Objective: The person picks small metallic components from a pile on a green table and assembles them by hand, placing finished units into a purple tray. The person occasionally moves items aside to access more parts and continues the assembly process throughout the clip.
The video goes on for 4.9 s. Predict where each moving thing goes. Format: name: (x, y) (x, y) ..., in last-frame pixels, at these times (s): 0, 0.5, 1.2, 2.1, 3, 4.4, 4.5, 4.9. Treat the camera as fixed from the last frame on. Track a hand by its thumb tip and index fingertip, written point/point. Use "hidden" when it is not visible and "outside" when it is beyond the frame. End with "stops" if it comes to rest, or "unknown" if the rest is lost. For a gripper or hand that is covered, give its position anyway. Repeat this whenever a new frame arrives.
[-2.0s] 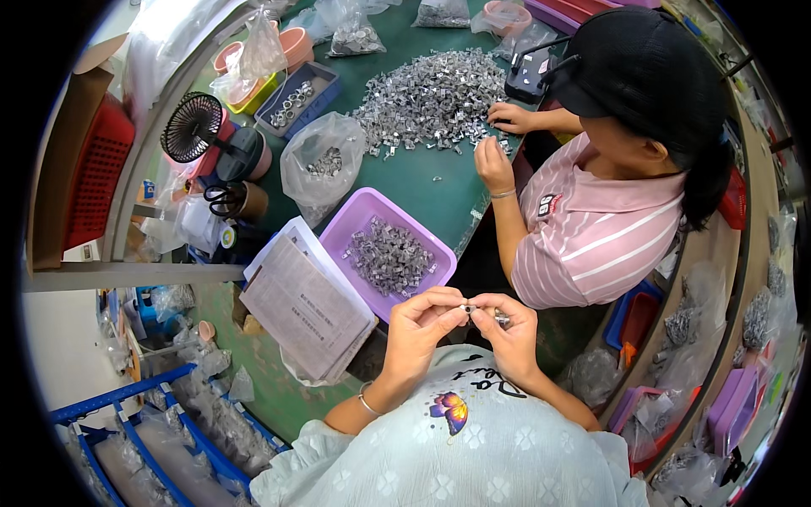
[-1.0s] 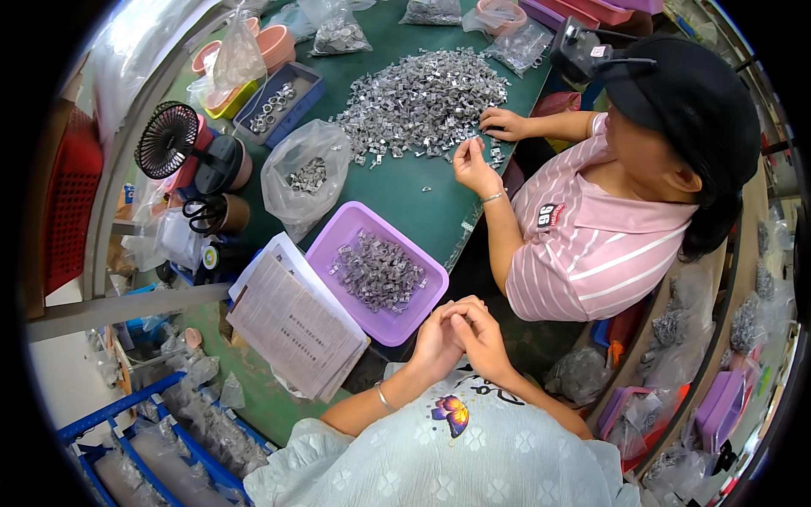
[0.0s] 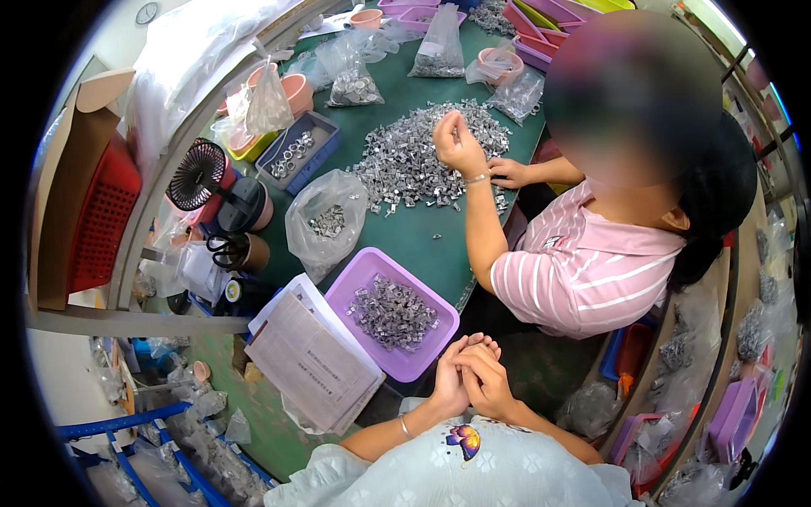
handful of small metal components: hidden hidden hidden (457, 393) (474, 390) hidden hidden hidden
left hand: (465, 337)/(477, 338) (461, 355)/(470, 345) (470, 362)/(491, 352) (442, 373)/(461, 370) (464, 370)/(480, 370) (466, 374)/(481, 374) (464, 374)/(479, 374) (456, 376)/(471, 377)
right hand: (468, 372)/(461, 364) (475, 376)/(472, 369) (449, 406)/(447, 391) (436, 460)/(425, 436) (464, 445)/(449, 422) (460, 420)/(441, 402) (456, 426)/(438, 408) (437, 435)/(426, 414)

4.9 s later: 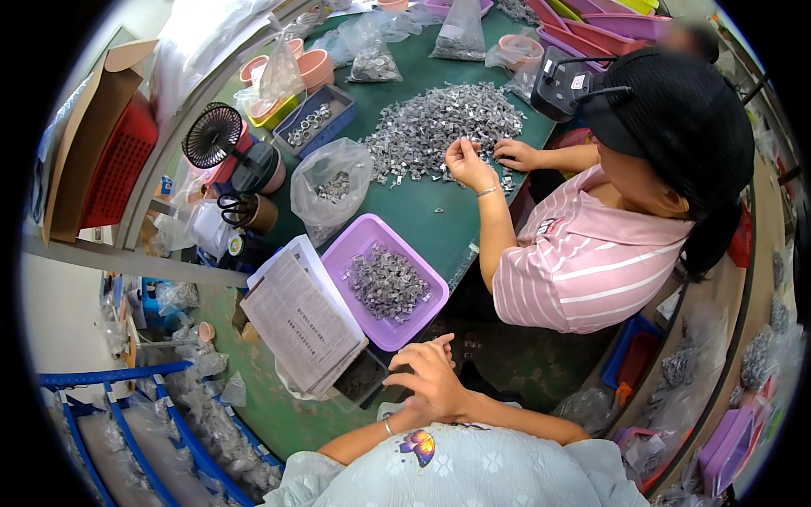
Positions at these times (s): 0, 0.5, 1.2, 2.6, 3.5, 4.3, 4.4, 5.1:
handful of small metal components: hidden hidden (418, 348) (420, 363) (424, 382) (429, 388) (429, 390) (426, 408)
left hand: (438, 351)/(453, 354) (432, 348)/(445, 352) (401, 330)/(428, 313) (415, 370)/(419, 354) (419, 392)/(415, 378) (426, 397)/(420, 382) (426, 400)/(420, 384) (422, 416)/(418, 401)
right hand: (400, 403)/(394, 380) (394, 411)/(381, 386) (438, 349)/(434, 336) (431, 367)/(425, 354) (430, 391)/(427, 376) (432, 398)/(429, 384) (431, 401)/(428, 386) (427, 420)/(428, 402)

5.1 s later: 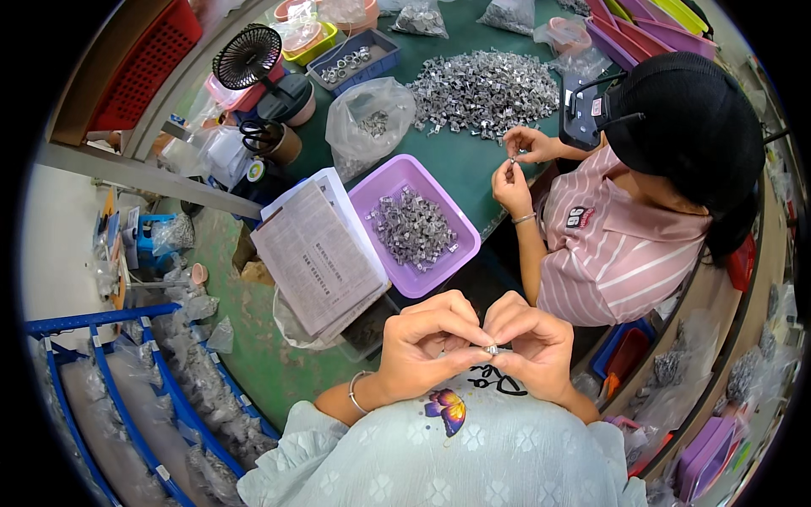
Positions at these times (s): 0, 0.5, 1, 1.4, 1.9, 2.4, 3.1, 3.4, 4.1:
handful of small metal components: (490, 349) (490, 357) (456, 314) (469, 323) (483, 324) (493, 330) (508, 337) (510, 324) (513, 292)
left hand: (485, 358)/(489, 339) (483, 362)/(489, 346) (467, 325)/(481, 271) (474, 336)/(490, 264) (474, 335)/(488, 255) (474, 346)/(499, 260) (476, 351)/(504, 254) (477, 351)/(506, 251) (475, 289)/(487, 263)
right hand: (485, 364)/(493, 342) (482, 370)/(497, 349) (528, 318)/(520, 294) (481, 331)/(483, 313) (491, 323)/(485, 309) (492, 331)/(489, 322) (484, 342)/(490, 322) (490, 340)/(492, 319) (508, 302)/(510, 281)

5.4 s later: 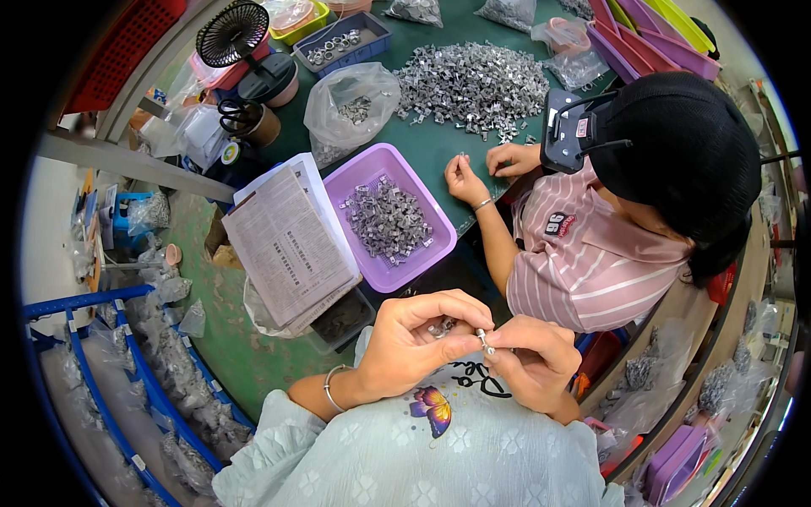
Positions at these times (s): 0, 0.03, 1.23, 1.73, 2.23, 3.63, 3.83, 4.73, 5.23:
handful of small metal components: (483, 340) (483, 340) (488, 230) (479, 219) (477, 216) (463, 246) (501, 279) (509, 332) (483, 299)
left hand: (478, 345)/(488, 325) (478, 345)/(488, 325) (484, 236)/(490, 231) (474, 215)/(479, 216) (474, 212)/(475, 216) (461, 228)/(472, 221) (476, 272)/(484, 262) (494, 337)/(506, 313) (486, 295)/(506, 243)
right hand: (477, 351)/(484, 331) (477, 351)/(485, 332) (493, 239)/(488, 232) (478, 221)/(477, 217) (476, 220)/(475, 215) (499, 244)/(499, 237) (489, 277)/(494, 268) (499, 328)/(504, 313) (526, 303)/(524, 285)

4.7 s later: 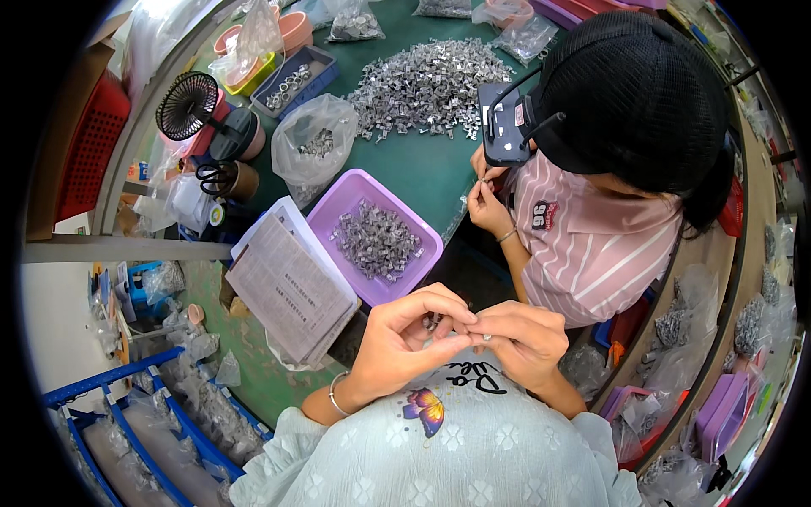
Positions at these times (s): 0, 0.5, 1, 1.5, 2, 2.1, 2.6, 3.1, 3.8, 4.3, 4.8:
handful of small metal components: (482, 336) (445, 309) (461, 317) (472, 322) (479, 316) (478, 316) (479, 321) (480, 327) (426, 302) (434, 328) (442, 314)
left hand: (466, 344)/(471, 318) (443, 307)/(461, 248) (446, 308)/(454, 239) (461, 320)/(467, 312) (470, 333)/(471, 308) (470, 333)/(470, 309) (469, 341)/(467, 320) (468, 349)/(472, 324) (432, 307)/(432, 225) (432, 337)/(417, 232) (439, 319)/(435, 220)
right hand: (475, 332)/(472, 319) (499, 301)/(493, 283) (459, 324)/(471, 307) (460, 333)/(470, 316) (482, 316)/(478, 305) (483, 316)/(477, 307) (479, 322)/(467, 310) (477, 330)/(469, 317) (491, 302)/(487, 292) (442, 337)/(443, 315) (446, 331)/(452, 308)

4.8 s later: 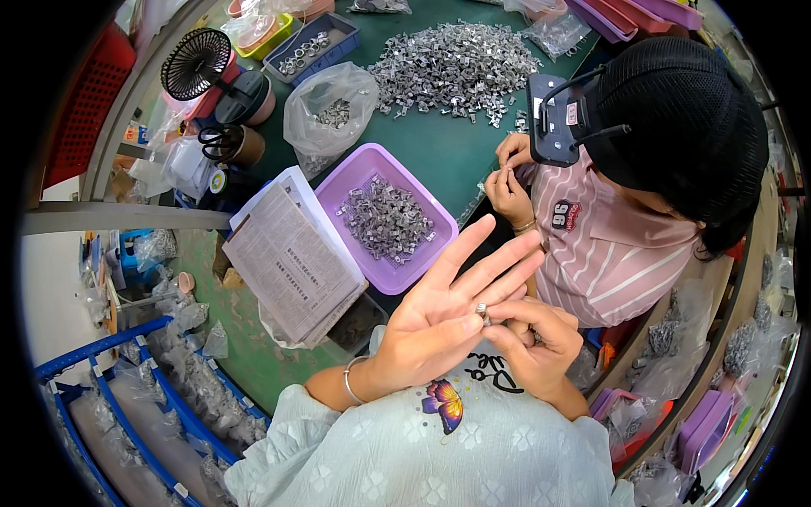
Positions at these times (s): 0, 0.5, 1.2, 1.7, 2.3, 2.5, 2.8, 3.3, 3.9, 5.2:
handful of small metal components: (483, 312) (501, 315) (507, 321) (507, 324) (509, 311) (509, 308) (507, 303) (508, 291) (482, 284) hidden
left hand: (487, 319)/(486, 210) (488, 328)/(502, 302) (489, 321)/(517, 312) (491, 328)/(517, 312) (493, 319)/(515, 298) (494, 315)/(515, 293) (494, 308)/(508, 293) (496, 291)/(510, 274) (473, 271)/(487, 264) (453, 309)/(460, 292)
right hand: (479, 328)/(491, 305) (490, 329)/(510, 304) (495, 332)/(519, 314) (495, 337)/(516, 318) (499, 320)/(516, 305) (499, 317)/(516, 300) (500, 314)/(515, 296) (509, 297)/(514, 282) (513, 280)/(503, 282) (455, 321)/(455, 318)

